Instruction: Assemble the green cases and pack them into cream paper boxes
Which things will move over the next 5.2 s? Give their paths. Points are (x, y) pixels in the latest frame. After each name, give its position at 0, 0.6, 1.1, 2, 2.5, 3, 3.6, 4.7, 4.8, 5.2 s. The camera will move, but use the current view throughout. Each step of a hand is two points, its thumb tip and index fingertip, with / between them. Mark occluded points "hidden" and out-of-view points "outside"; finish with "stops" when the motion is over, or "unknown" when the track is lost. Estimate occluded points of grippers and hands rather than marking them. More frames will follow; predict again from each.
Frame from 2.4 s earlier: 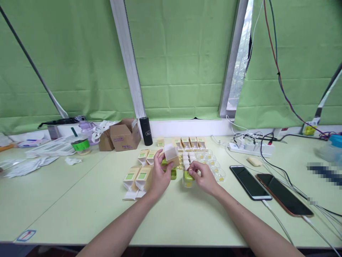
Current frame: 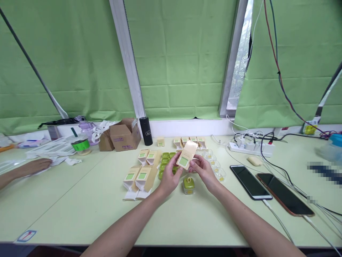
cream paper box with green label: (186, 156) (186, 157) (188, 155) (188, 156) (188, 156) (186, 157) (187, 159) (191, 163) (188, 157) (170, 136)
left hand: (185, 166)/(182, 153) (184, 169)/(182, 154) (183, 169)/(182, 154) (177, 162)/(179, 158) (185, 166)/(181, 158) (180, 161)/(177, 158) (181, 162)/(179, 159) (179, 166)/(184, 166) (178, 162)/(181, 160) (167, 139)/(165, 141)
right hand: (190, 161)/(189, 158) (188, 164)/(188, 159) (190, 161)/(190, 158) (192, 159)/(192, 160) (192, 158)/(193, 158) (190, 161)/(192, 155) (191, 161)/(192, 155) (193, 164)/(197, 154) stops

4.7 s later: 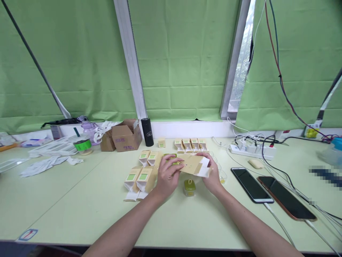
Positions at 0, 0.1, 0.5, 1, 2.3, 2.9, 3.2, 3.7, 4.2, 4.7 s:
cream paper box with green label: (192, 164) (190, 159) (171, 137) (169, 141) (171, 144) stops
green case lid: (189, 185) (189, 185) (189, 185) (189, 185) (189, 185) (191, 184) (187, 169) (185, 162) stops
clear plastic case base: (189, 192) (189, 192) (189, 192) (189, 192) (189, 192) (190, 191) (187, 175) (187, 166) stops
small yellow ring tab: (190, 182) (190, 182) (190, 182) (190, 182) (190, 182) (190, 181) (185, 165) (183, 158) hidden hidden
left hand: (180, 167)/(186, 167) (179, 163)/(182, 161) (168, 140)/(166, 142) (168, 140)/(166, 142) (172, 144)/(170, 142) (192, 195)/(194, 182) (188, 173)/(186, 165) (183, 161)/(180, 158) (178, 163)/(181, 160) (180, 164)/(181, 160)
right hand: (194, 165)/(198, 156) (193, 164)/(198, 154) (193, 161)/(196, 155) (192, 163)/(194, 157) (194, 162)/(195, 159) (194, 163)/(193, 161) (195, 162)/(194, 161) (188, 166)/(188, 162) (192, 164)/(187, 168) (190, 166)/(190, 166)

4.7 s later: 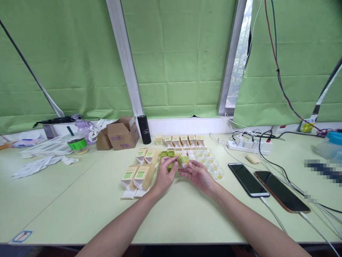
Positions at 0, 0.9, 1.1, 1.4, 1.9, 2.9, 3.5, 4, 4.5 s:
green case lid: (181, 161) (180, 164) (180, 166) (180, 166) (179, 165) (168, 158) (167, 157) (168, 157) (173, 159)
clear plastic case base: (185, 162) (185, 165) (185, 167) (185, 167) (184, 166) (199, 162) (219, 175) (221, 181) (222, 182)
left hand: (177, 162)/(178, 158) (177, 161)/(177, 162) (177, 163)/(176, 166) (176, 163)/(176, 167) (177, 162)/(176, 165) (167, 154)/(165, 158) stops
right hand: (188, 163)/(187, 163) (182, 171)/(184, 160) (181, 173)/(182, 161) (181, 173)/(181, 162) (181, 172)/(182, 160) (198, 159)/(198, 161) (226, 178)/(225, 181) (230, 187)/(226, 185) (205, 167)/(195, 161)

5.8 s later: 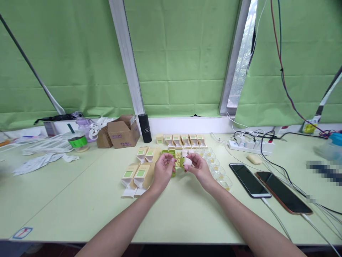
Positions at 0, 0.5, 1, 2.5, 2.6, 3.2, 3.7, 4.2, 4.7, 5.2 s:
green case lid: (182, 162) (184, 161) (180, 164) (180, 161) (180, 160) (172, 156) (173, 156) (175, 157) stops
white rounded insert: (188, 163) (185, 163) (184, 164) (186, 162) (185, 161) (193, 155) (199, 153) (195, 168) stops
left hand: (177, 158)/(173, 158) (183, 163)/(182, 157) (183, 165)/(183, 158) (184, 165)/(182, 157) (184, 164)/(181, 157) (174, 157)/(171, 150) (174, 157)/(171, 150) (176, 158)/(173, 151) stops
right hand: (183, 167)/(187, 159) (183, 168)/(184, 158) (185, 168)/(180, 159) (183, 162)/(183, 159) (185, 161)/(184, 159) (196, 153)/(194, 155) (194, 156)/(196, 149) (201, 171)/(194, 167) (201, 175)/(196, 174) (199, 164)/(194, 162)

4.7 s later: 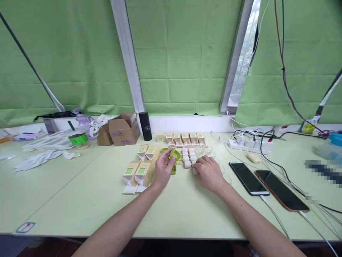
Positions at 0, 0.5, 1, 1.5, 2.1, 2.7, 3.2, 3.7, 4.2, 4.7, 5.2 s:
green case lid: (175, 154) (176, 154) (178, 154) (180, 161) stops
white rounded insert: (195, 171) (196, 169) (187, 159) (187, 163) hidden hidden hidden hidden hidden hidden hidden
small yellow ring tab: hidden hidden hidden (178, 163) (183, 158) (178, 160) (178, 161) (177, 162) (178, 160) hidden hidden
left hand: (177, 156)/(173, 149) (177, 158)/(173, 150) (179, 159)/(174, 152) (178, 156)/(176, 161) (181, 158)/(178, 164) (181, 162)/(181, 157) (179, 161)/(179, 161) (179, 161)/(179, 162) (180, 163)/(179, 159) (183, 163)/(180, 151) (184, 165)/(183, 154)
right hand: (201, 173)/(196, 172) (199, 162)/(194, 160) (185, 161)/(182, 153) (184, 166)/(179, 155) (184, 164)/(184, 154) (187, 160)/(184, 154) (185, 161)/(182, 157) (183, 162)/(181, 158) (185, 161)/(182, 155) (185, 164)/(184, 153) (186, 165)/(182, 158)

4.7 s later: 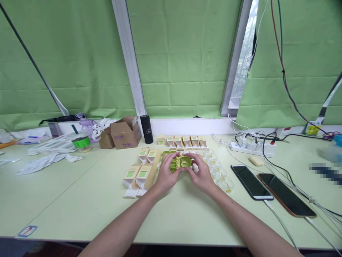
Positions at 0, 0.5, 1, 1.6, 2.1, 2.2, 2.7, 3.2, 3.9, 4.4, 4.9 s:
green case lid: (185, 162) (184, 164) (184, 166) (184, 167) (184, 165) (184, 165) (179, 161) (174, 155) stops
left hand: (184, 167)/(181, 154) (185, 168)/(184, 157) (182, 170)/(186, 160) (182, 170)/(187, 160) (181, 169)/(185, 159) (180, 169)/(185, 159) (177, 165)/(179, 155) (174, 160)/(171, 150) (174, 158)/(172, 151) (174, 155)/(171, 158) (172, 154)/(170, 159)
right hand: (186, 167)/(185, 156) (187, 168)/(183, 161) (190, 166)/(183, 166) (191, 164)/(186, 167) (190, 164)/(186, 167) (190, 164)/(186, 167) (189, 166)/(185, 169) (187, 169)/(184, 172) (184, 171)/(184, 174) (184, 170)/(184, 173) (190, 166)/(187, 168)

